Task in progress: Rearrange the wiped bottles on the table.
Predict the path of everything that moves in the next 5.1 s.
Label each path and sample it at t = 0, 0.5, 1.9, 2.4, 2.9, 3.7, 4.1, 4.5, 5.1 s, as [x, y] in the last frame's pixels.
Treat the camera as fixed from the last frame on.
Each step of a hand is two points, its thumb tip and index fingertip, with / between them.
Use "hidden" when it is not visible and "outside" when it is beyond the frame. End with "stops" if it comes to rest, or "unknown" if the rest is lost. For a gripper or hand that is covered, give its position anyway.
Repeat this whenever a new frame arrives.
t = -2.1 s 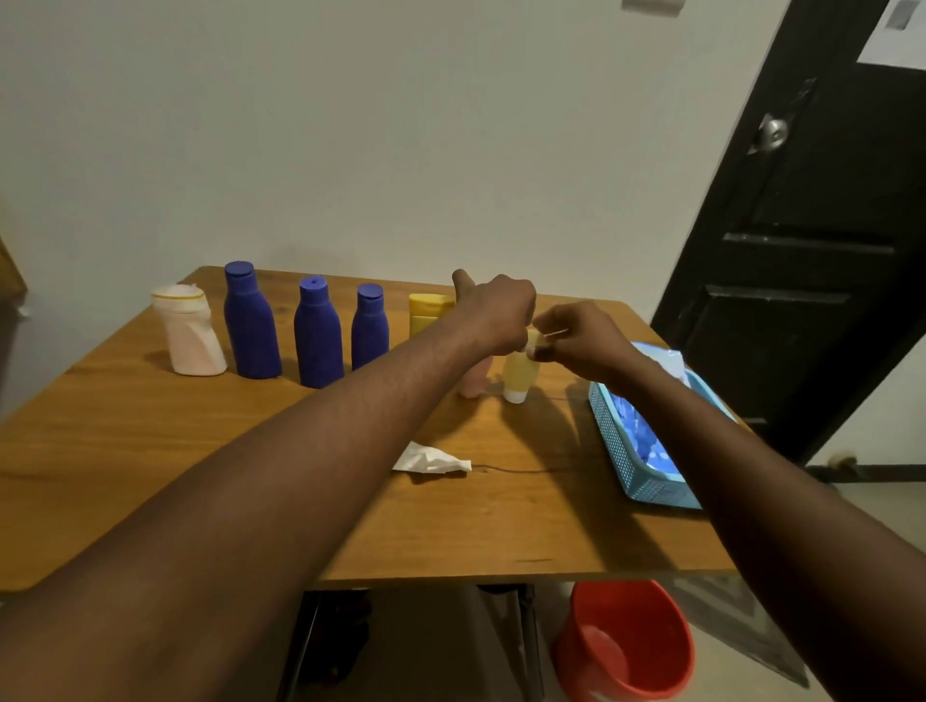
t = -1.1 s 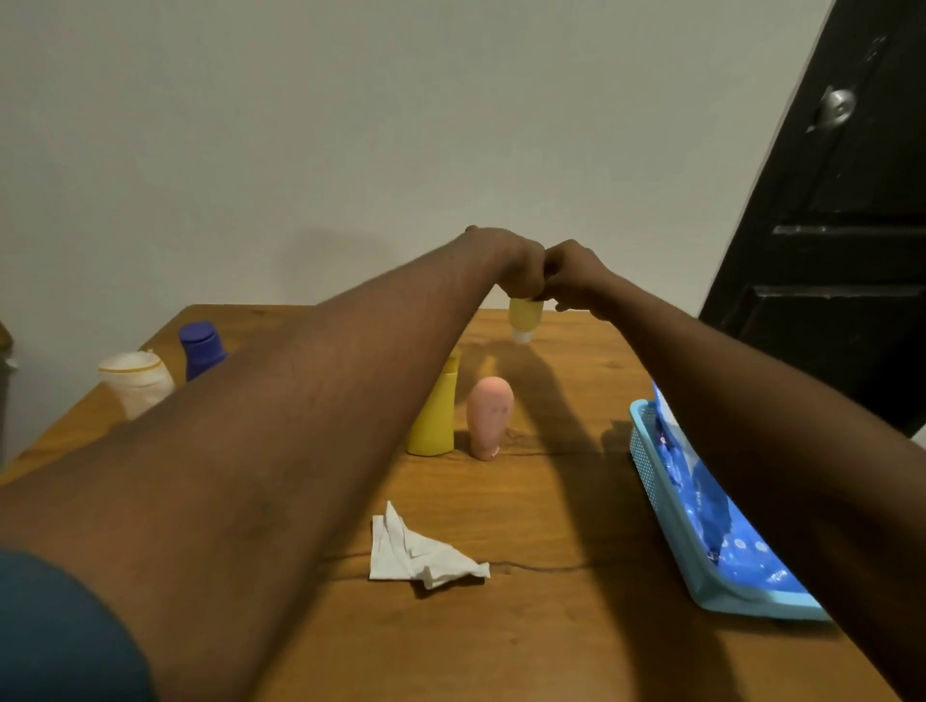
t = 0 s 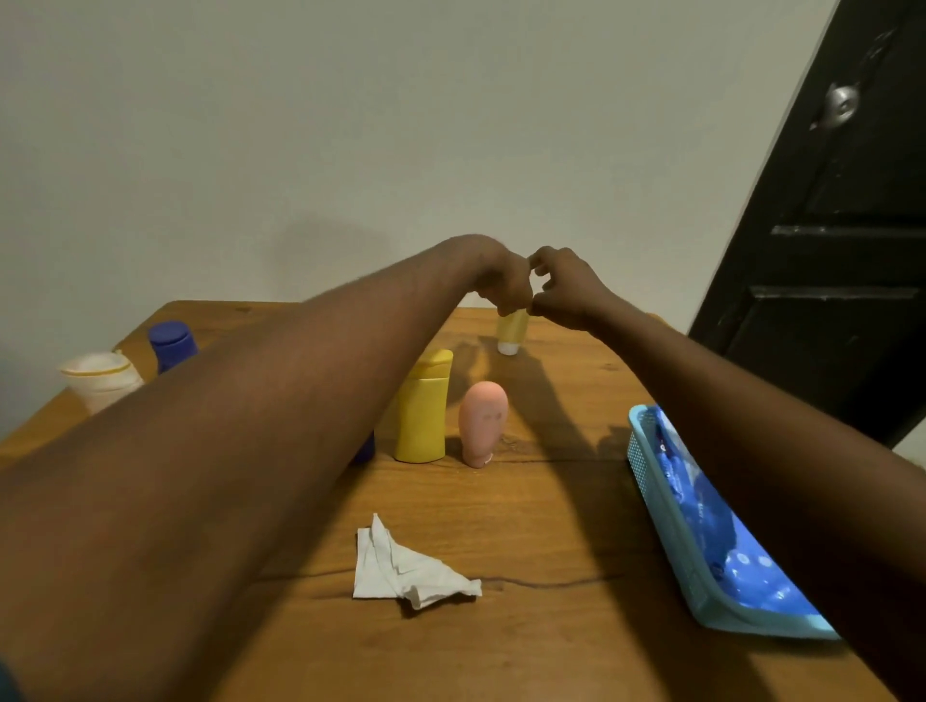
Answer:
small pale yellow squeeze bottle: [512, 327] hidden [485, 330] stops
small pink squeeze bottle: [482, 421] [482, 421] [452, 314] [458, 321] [466, 328] [449, 332] stops
yellow shampoo bottle: [422, 407] [422, 407] [422, 407] [422, 407] [422, 407] [422, 407] [423, 405] [422, 377] [417, 308]
left hand: [506, 305]/[511, 288] [513, 363]/[511, 335] [445, 279]/[456, 276] [438, 296]/[455, 279] [436, 308]/[459, 292] [438, 286]/[459, 284] [418, 347]/[417, 337] [396, 321]/[394, 324] [402, 268]/[391, 274]
right hand: [530, 308]/[530, 266] [522, 395]/[518, 373] [465, 292]/[456, 275] [461, 296]/[457, 286] [471, 304]/[469, 294] [492, 300]/[473, 298] [424, 395]/[427, 356] [416, 347]/[422, 329] [420, 284]/[420, 271]

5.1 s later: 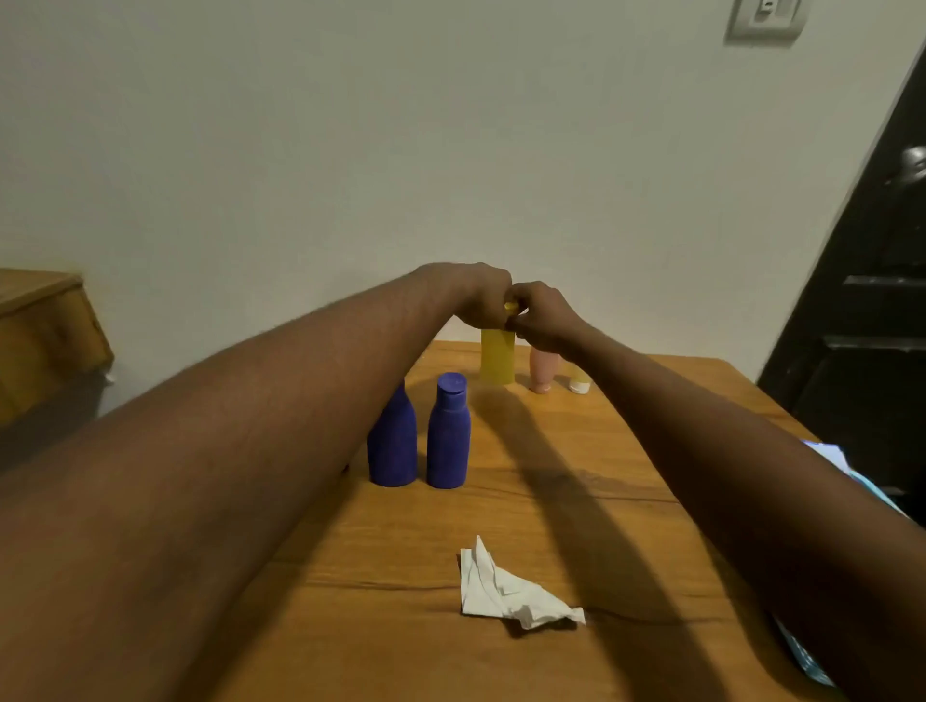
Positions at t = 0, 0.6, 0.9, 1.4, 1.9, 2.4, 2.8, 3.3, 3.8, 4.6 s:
yellow shampoo bottle: [498, 346] [494, 351] [495, 348] [494, 355] [512, 372] [512, 372] [495, 373] [475, 323] [475, 293] [490, 340]
left hand: [496, 310]/[488, 315] [485, 322]/[486, 324] [476, 310]/[487, 298] [453, 347]/[461, 335] [455, 311]/[465, 298] [460, 325]/[473, 311] [451, 327]/[457, 314] [454, 285]/[439, 282] [485, 285]/[474, 281] [488, 323]/[491, 309]
right hand: [506, 324]/[505, 312] [506, 327]/[506, 306] [518, 314]/[509, 284] [498, 363]/[497, 309] [512, 312]/[519, 291] [513, 342]/[499, 331] [518, 374]/[504, 359] [494, 354]/[455, 326] [491, 336]/[454, 319] [512, 319]/[500, 298]

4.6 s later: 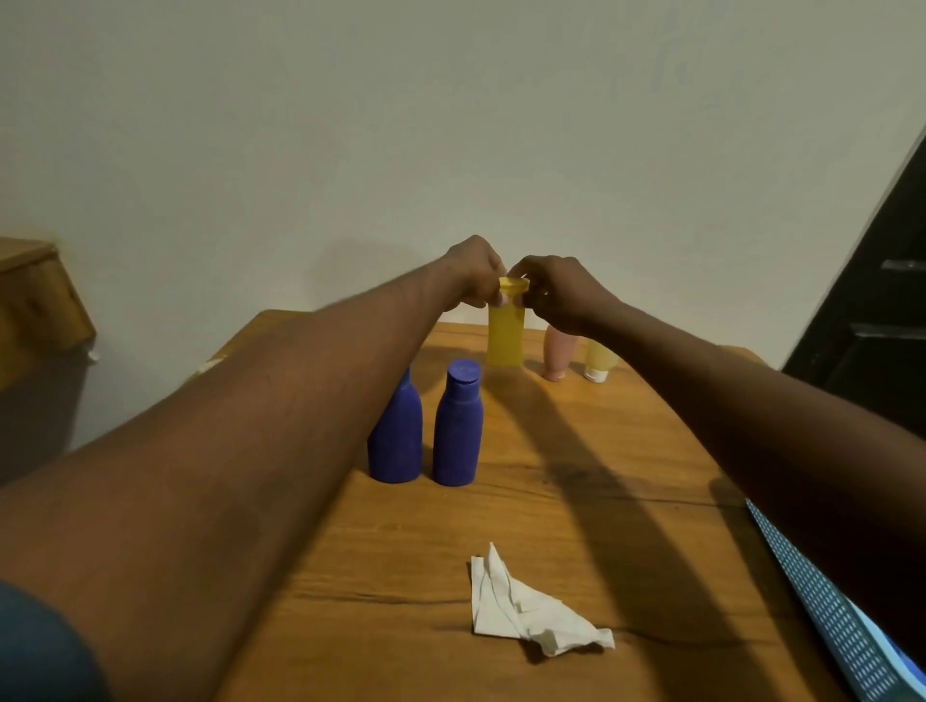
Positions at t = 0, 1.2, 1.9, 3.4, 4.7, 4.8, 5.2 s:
small blue bottle: [459, 424] [459, 424] [461, 415] [448, 328] [424, 333] stops
medium wide blue bottle: [396, 430] [396, 430] [396, 430] [396, 430] [393, 331] stops
left hand: [501, 304]/[503, 289] [481, 286]/[484, 278] [452, 364]/[459, 330] [422, 295]/[442, 262] [363, 278]/[383, 270] [360, 281]/[383, 274] [359, 298]/[379, 289]
right hand: [528, 300]/[515, 277] [508, 346]/[482, 305] [448, 380]/[460, 353] [457, 281]/[453, 258] [386, 291]/[399, 258] [391, 284]/[398, 262] [395, 289]/[402, 273]

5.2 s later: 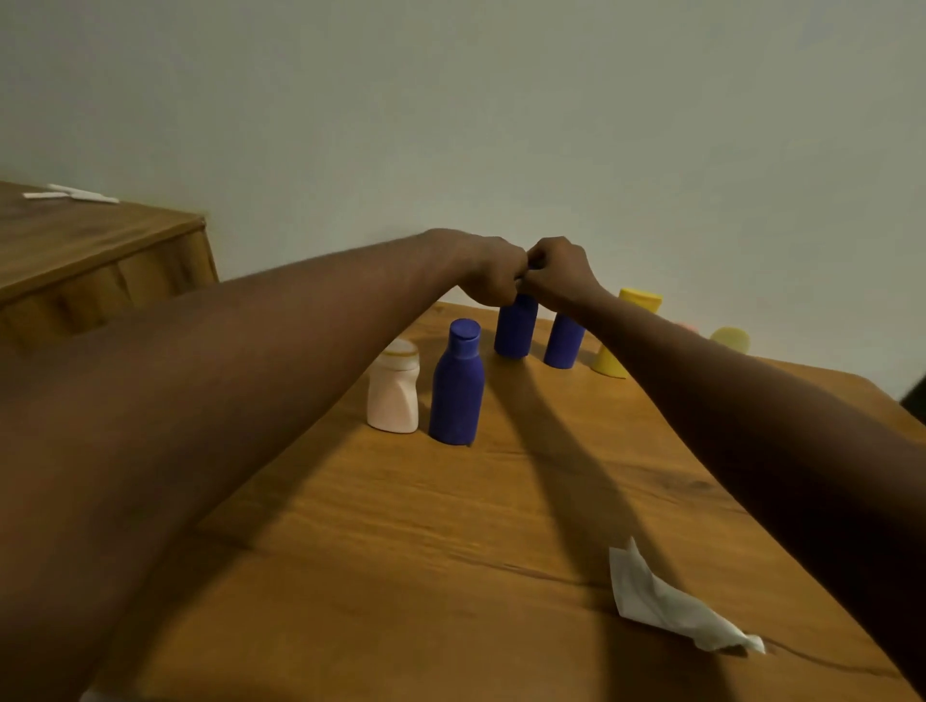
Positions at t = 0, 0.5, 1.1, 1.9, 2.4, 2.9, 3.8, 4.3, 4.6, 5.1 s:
tall blue bottle: [457, 385] [457, 385] [457, 385] [469, 317] [461, 311] [463, 302] stops
pale pink bottle with white cap: [394, 386] [394, 386] [394, 386] [394, 386] [394, 386] [394, 386] [396, 348] [409, 311] stops
left hand: [499, 290]/[511, 283] [489, 285]/[508, 258] [439, 302]/[453, 306] [444, 294]/[470, 258] [442, 297]/[457, 267] [419, 286]/[444, 244] [381, 327]/[383, 290] [384, 308]/[390, 266] [385, 314]/[391, 271] [392, 308]/[399, 262]
right hand: [522, 284]/[528, 269] [527, 275]/[540, 244] [462, 347]/[464, 306] [467, 285]/[475, 256] [462, 278]/[471, 253] [468, 261]/[472, 233] [387, 338]/[395, 298] [403, 296]/[406, 268] [409, 295]/[412, 261] [425, 285]/[419, 245]

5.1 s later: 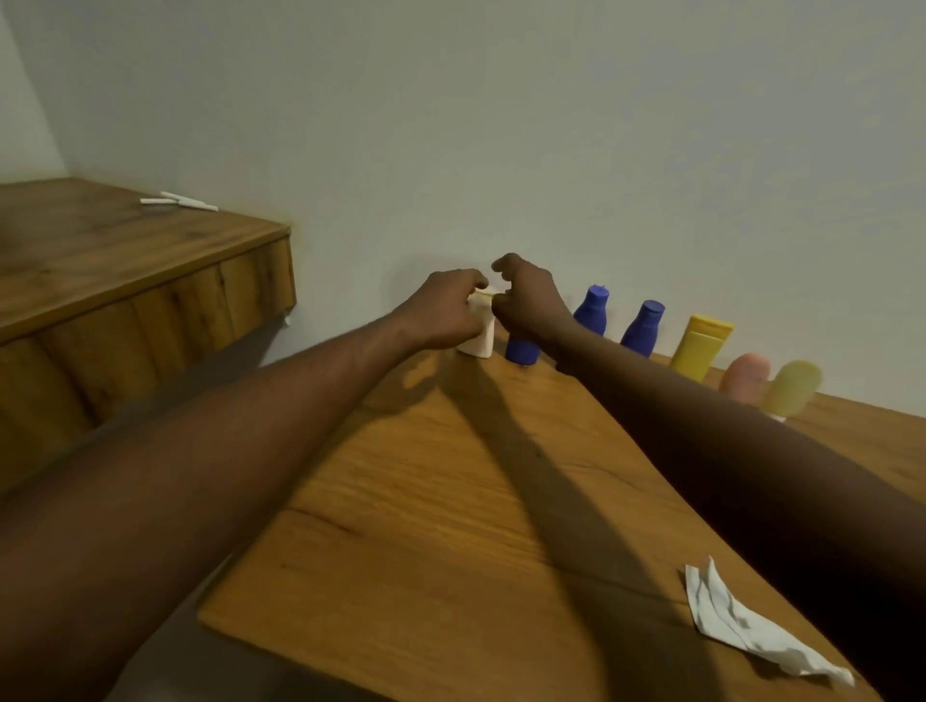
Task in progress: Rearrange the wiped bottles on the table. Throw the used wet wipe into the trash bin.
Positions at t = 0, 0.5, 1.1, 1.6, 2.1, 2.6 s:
crumpled white wet wipe: [752, 631] [752, 631] [747, 604] outside outside outside
left hand: [474, 320]/[482, 279] [647, 505]/[647, 460] [791, 668]/[776, 615] outside outside outside
right hand: [504, 301]/[500, 264] [659, 469]/[633, 460] [772, 632]/[758, 618] outside outside outside

